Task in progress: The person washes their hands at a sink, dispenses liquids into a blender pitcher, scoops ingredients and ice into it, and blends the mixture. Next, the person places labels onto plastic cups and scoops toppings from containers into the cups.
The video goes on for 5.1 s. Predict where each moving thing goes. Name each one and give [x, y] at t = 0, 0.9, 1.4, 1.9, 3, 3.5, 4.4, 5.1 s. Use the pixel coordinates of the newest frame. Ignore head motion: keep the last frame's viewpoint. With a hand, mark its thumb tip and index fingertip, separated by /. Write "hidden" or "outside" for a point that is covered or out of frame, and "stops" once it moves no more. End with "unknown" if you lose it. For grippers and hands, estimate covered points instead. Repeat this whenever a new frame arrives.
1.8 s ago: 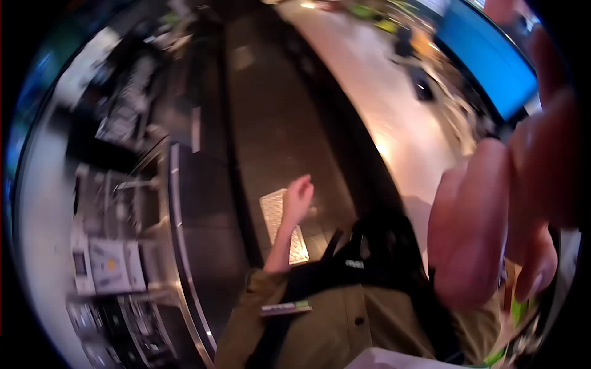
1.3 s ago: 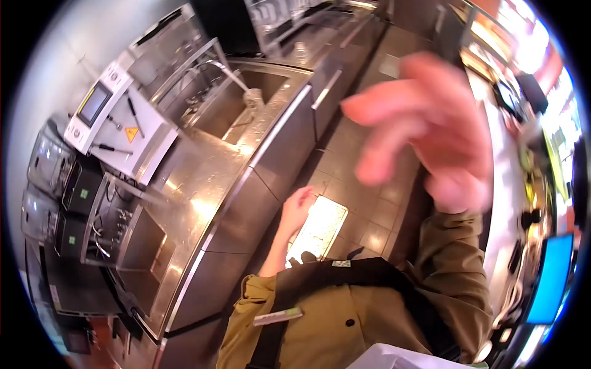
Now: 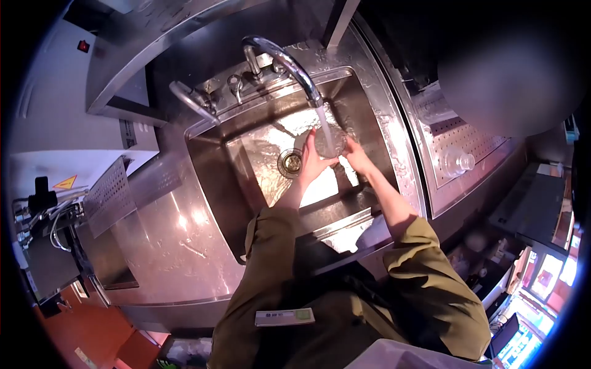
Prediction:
clear plastic shaker cup: [330, 141] [302, 164] [320, 164] [468, 147] [474, 129] stops
clear blender pitcher: hidden outside outside outside hidden hidden [550, 234] [552, 121]
left hand: [336, 161]/[313, 130] [275, 147]/[284, 155] [286, 149]/[291, 147] [311, 131]/[318, 133] unknown
right hand: [342, 154]/[339, 132] [343, 156]/[343, 159] [352, 198]/[371, 170] [483, 157]/[508, 144] [298, 98]/[290, 86] unknown

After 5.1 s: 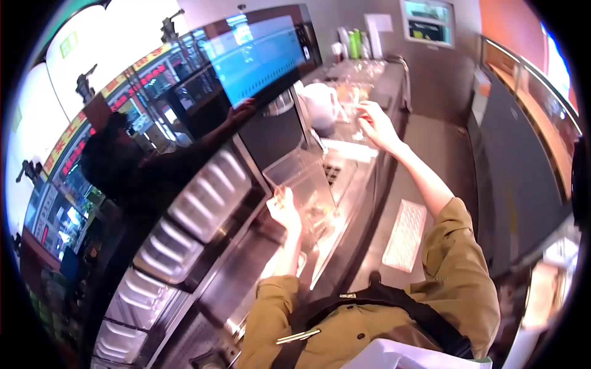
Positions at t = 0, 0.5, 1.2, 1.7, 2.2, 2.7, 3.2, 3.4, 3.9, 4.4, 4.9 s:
clear blender pitcher: [303, 194] [290, 155] [292, 156] [291, 161] stops
clear blender pitcher: [76, 339] [76, 339] [76, 339] [76, 339] [76, 339] [76, 339] [69, 335] [73, 347] hidden hidden [375, 347]
left hand: [286, 192]/[282, 199] [300, 156]/[293, 166] [300, 156]/[290, 165] [277, 228]/[265, 228] outside unknown
right hand: [363, 120]/[360, 109] [310, 54]/[307, 48] [325, 72]/[324, 66] [290, 231]/[284, 225] outside unknown

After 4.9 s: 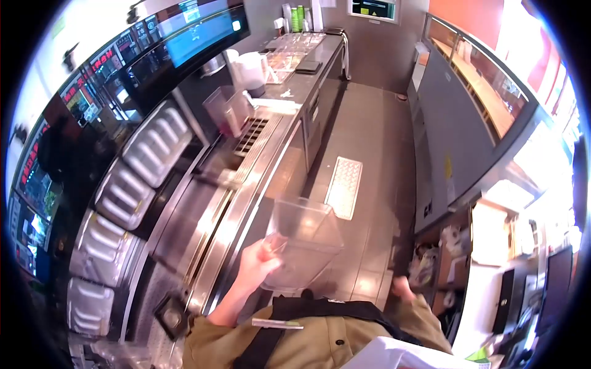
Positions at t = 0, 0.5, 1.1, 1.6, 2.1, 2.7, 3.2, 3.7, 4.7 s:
clear blender pitcher: [303, 244] [393, 66] [343, 18] [325, 17] stops
clear plastic container lid: hidden hidden [322, 30] [313, 34] [304, 31] [305, 27] stops
left hand: [279, 261]/[271, 257] [375, 84]/[373, 84] [338, 34]/[334, 35] [332, 29]/[330, 29] [330, 25]/[330, 24] [330, 26]/[330, 25] [325, 27]/[325, 27] stops
right hand: [395, 274]/[395, 276] [421, 177]/[422, 179] [345, 45]/[346, 46] [315, 40]/[313, 40] [306, 36]/[305, 37] [320, 35]/[318, 35] [318, 35]/[318, 36] [321, 28]/[319, 29] [319, 28]/[318, 28]

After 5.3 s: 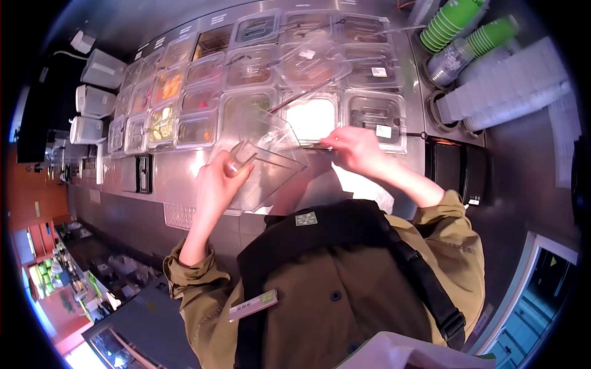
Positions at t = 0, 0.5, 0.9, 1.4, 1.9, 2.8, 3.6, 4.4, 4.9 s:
clear blender pitcher: hidden hidden hidden hidden [55, 196] [61, 174] [57, 184] [62, 183] [52, 192]
clear blender pitcher: [259, 152] [226, 167] [170, 245] [160, 297] [113, 275] [64, 187] [83, 137] stops
clear plastic container lid: [311, 65] [311, 65] [311, 63] [307, 117] hidden hidden hidden hidden hidden
long black measuring spoon: [309, 145] [348, 127] [339, 135] [339, 135] hidden hidden hidden hidden hidden
left hand: [249, 168]/[231, 168] [203, 206]/[193, 212] [162, 280]/[171, 289] [153, 317]/[161, 317] [117, 289]/[120, 296] [62, 196]/[63, 199] [74, 155]/[75, 156] [73, 187]/[74, 183] [62, 201]/[62, 202]
right hand: [341, 145]/[332, 138] [371, 132]/[367, 126] [348, 65]/[352, 68] [346, 129]/[348, 131] [111, 190]/[108, 178] [69, 170]/[69, 168] [56, 186]/[52, 181] [68, 163]/[69, 159] [83, 154]/[85, 148]

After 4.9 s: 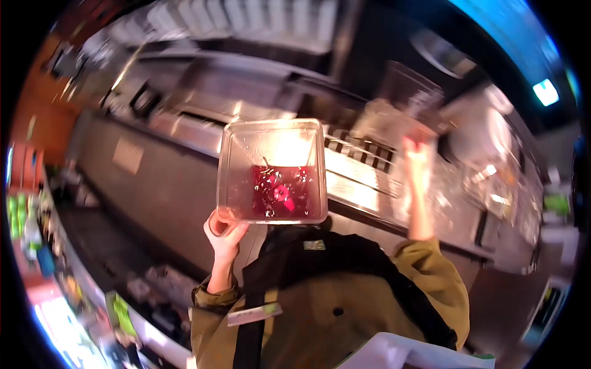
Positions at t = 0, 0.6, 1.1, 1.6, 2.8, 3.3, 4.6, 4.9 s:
clear blender pitcher: [272, 173] [96, 117] [99, 85] [118, 84] [98, 99] [97, 103] [93, 96] [88, 86]
steel ice bin lid: [226, 92] [187, 90] hidden hidden hidden hidden hidden hidden
metal ice scoop: hidden hidden [191, 114] [240, 90] [162, 56] [144, 60] [148, 59] [136, 57]
left hand: [247, 220]/[234, 222] [115, 139]/[114, 149] [119, 105]/[118, 113] [125, 109]/[119, 111] [125, 99]/[107, 95] [120, 104]/[101, 104] [128, 104]/[125, 107] [128, 103]/[125, 101]
right hand: [409, 140]/[418, 134] [232, 125]/[229, 106] [206, 103]/[206, 101] [250, 90]/[257, 93] [180, 48]/[184, 54] [153, 48]/[164, 45] [163, 44]/[168, 47] [149, 39]/[157, 39]

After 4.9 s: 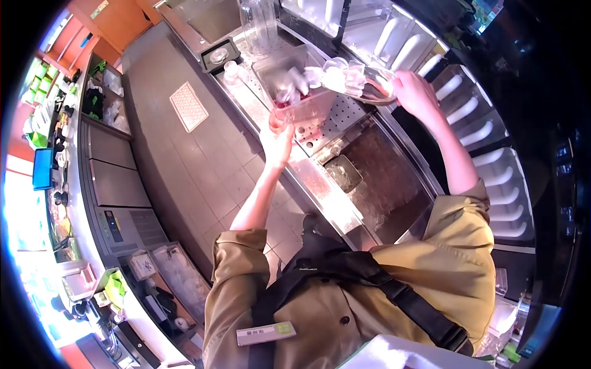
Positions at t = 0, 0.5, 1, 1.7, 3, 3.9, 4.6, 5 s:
clear blender pitcher: [294, 88] [246, 65] [180, 69] [253, 52] [439, 316] [439, 316] hidden hidden
clear blender pitcher: [481, 285] [481, 285] [481, 285] [481, 285] [481, 285] [459, 274] [303, 130] [311, 135]
metal ice scoop: [358, 81] [374, 154] [358, 161] [342, 169] [466, 271] [496, 308] [366, 208] [371, 223]
left hand: [290, 125]/[284, 115] [234, 138]/[229, 135] [175, 128]/[167, 127] [226, 89]/[221, 88] [413, 249]/[417, 240] [451, 281]/[455, 259] [279, 139]/[265, 124] [300, 144]/[269, 129]
right hand: [396, 79]/[398, 86] [397, 159]/[397, 160] [322, 97]/[323, 94] [359, 173]/[364, 174] [465, 278]/[458, 281] [501, 314]/[496, 312] [372, 207]/[374, 202] [376, 212]/[376, 210]

